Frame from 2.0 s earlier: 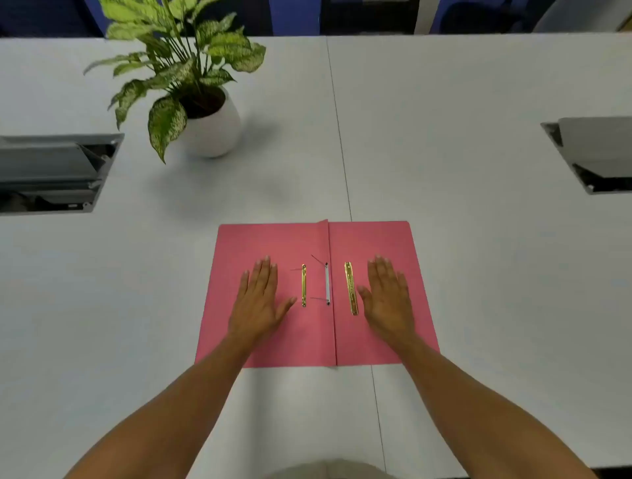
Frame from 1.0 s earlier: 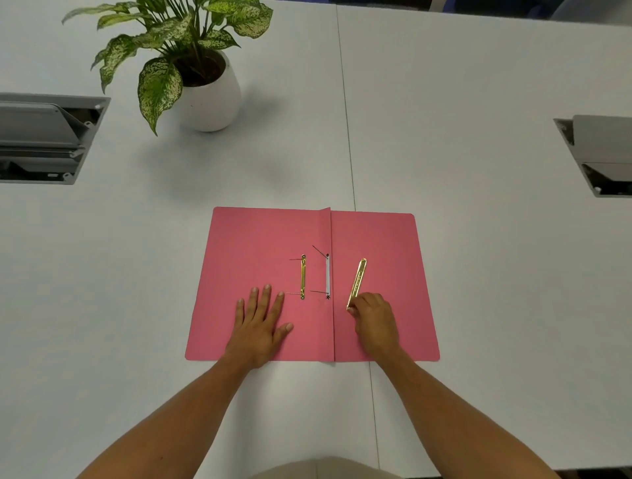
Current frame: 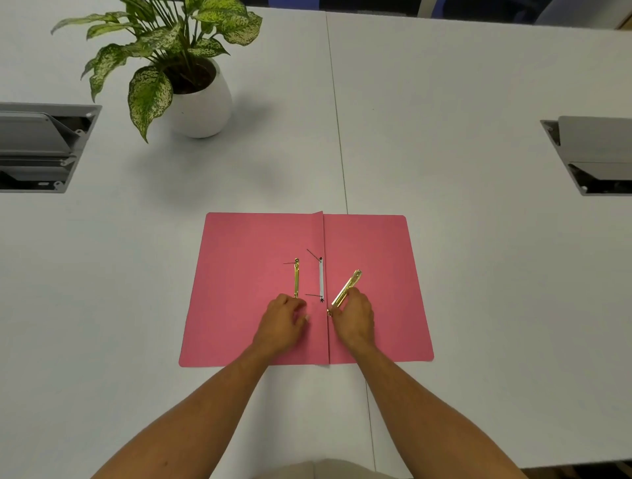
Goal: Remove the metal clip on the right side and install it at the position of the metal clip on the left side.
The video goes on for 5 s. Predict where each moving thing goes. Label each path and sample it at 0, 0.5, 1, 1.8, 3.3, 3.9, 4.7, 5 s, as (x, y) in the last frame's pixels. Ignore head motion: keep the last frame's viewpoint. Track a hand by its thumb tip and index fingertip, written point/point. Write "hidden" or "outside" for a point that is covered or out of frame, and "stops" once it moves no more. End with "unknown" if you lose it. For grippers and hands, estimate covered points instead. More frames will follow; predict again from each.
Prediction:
long gold metal clip bar: (345, 291) (349, 287) (352, 289) (348, 286) (300, 274) (303, 278) (310, 275) (311, 274)
left hand: (304, 314)/(303, 304) (282, 316)/(281, 304) (285, 315)/(284, 304) (285, 313)/(284, 303) (305, 280)/(305, 281) (305, 282)/(310, 288) (310, 282)/(314, 287) (311, 281)/(317, 285)
right hand: (333, 306)/(343, 296) (355, 308)/(352, 306) (355, 312)/(355, 301) (350, 311)/(348, 302) (313, 299)/(302, 298) (315, 299)/(305, 299) (318, 257)/(312, 248) (317, 263)/(311, 261)

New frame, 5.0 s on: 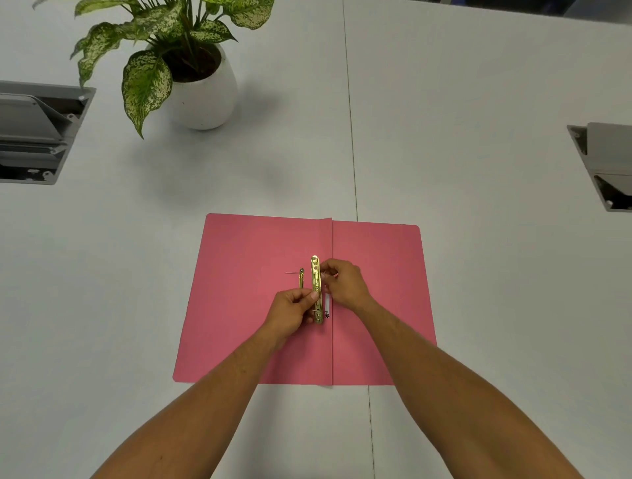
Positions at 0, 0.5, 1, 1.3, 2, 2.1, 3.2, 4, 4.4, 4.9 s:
long gold metal clip bar: (317, 288) (320, 292) (323, 294) stops
left hand: (316, 295)/(322, 300) (319, 296)/(325, 299) (322, 300)/(324, 302) (327, 299)/(322, 305) (331, 299)/(323, 306) (331, 300)/(323, 306) (330, 302)/(321, 306) (328, 303)/(323, 308) (326, 308)/(322, 313) (317, 315)/(320, 320)
right hand: (323, 275)/(317, 273) (326, 273)/(321, 275) (332, 276)/(322, 274) (332, 291)/(330, 276) (340, 283)/(330, 275) (335, 277)/(327, 271) (328, 267)/(332, 265) (329, 302)/(330, 285) (331, 311)/(327, 291) (326, 313)/(327, 291)

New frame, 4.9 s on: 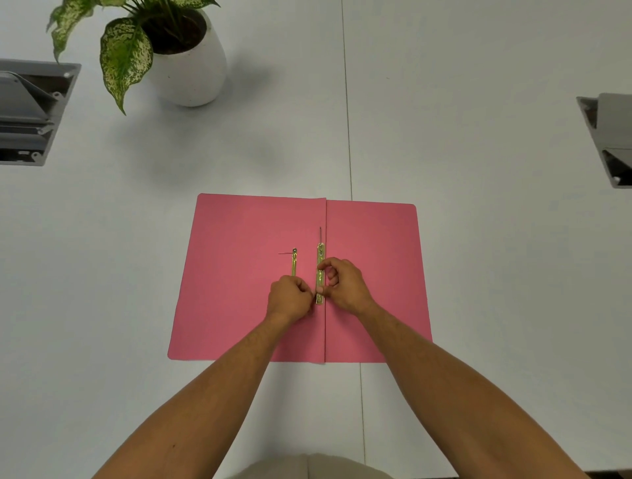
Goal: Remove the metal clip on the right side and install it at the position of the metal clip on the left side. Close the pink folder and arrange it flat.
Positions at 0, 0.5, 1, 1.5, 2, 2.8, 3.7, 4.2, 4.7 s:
pink folder: (305, 278) (305, 278) (305, 278) (305, 278) (305, 278) (305, 278) (305, 278) (310, 280) (347, 278)
long gold metal clip bar: (320, 274) (320, 274) (321, 274) (321, 273) (321, 274) (321, 274) (321, 274) (323, 274) (360, 271)
left hand: (309, 294)/(312, 299) (310, 301)/(317, 304) (315, 304)/(319, 307) (315, 304)/(322, 308) (323, 307)/(327, 313) (317, 312)/(322, 319) (255, 298)/(226, 277) (243, 297)/(198, 280) (238, 282)/(221, 281)
right hand: (318, 292)/(319, 271) (318, 293)/(318, 271) (321, 293)/(319, 270) (321, 293)/(318, 271) (324, 294)/(318, 271) (321, 294)/(318, 271) (321, 298)/(326, 283) (328, 301)/(329, 287) (375, 299)/(366, 286)

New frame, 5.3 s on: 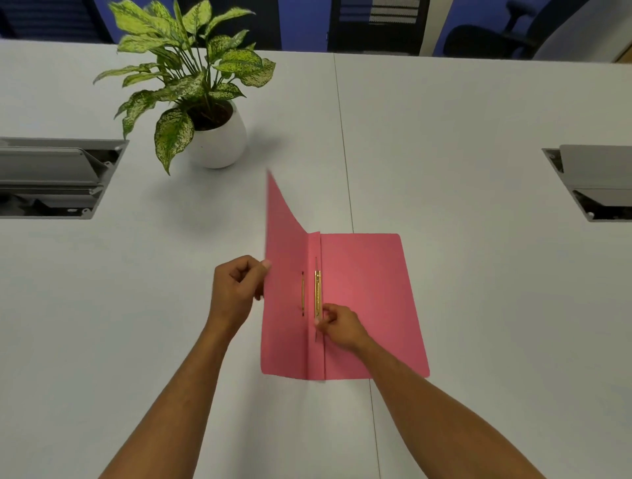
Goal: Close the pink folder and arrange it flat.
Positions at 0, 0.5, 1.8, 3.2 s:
pink folder: (331, 299) (353, 296) (333, 291) (294, 238)
left hand: (269, 261)/(269, 282) (315, 312)/(314, 307) (281, 321)/(284, 312) (252, 254)/(242, 245)
right hand: (317, 322)/(317, 315) (419, 264)/(373, 265) (374, 315)/(391, 297) (328, 249)/(341, 243)

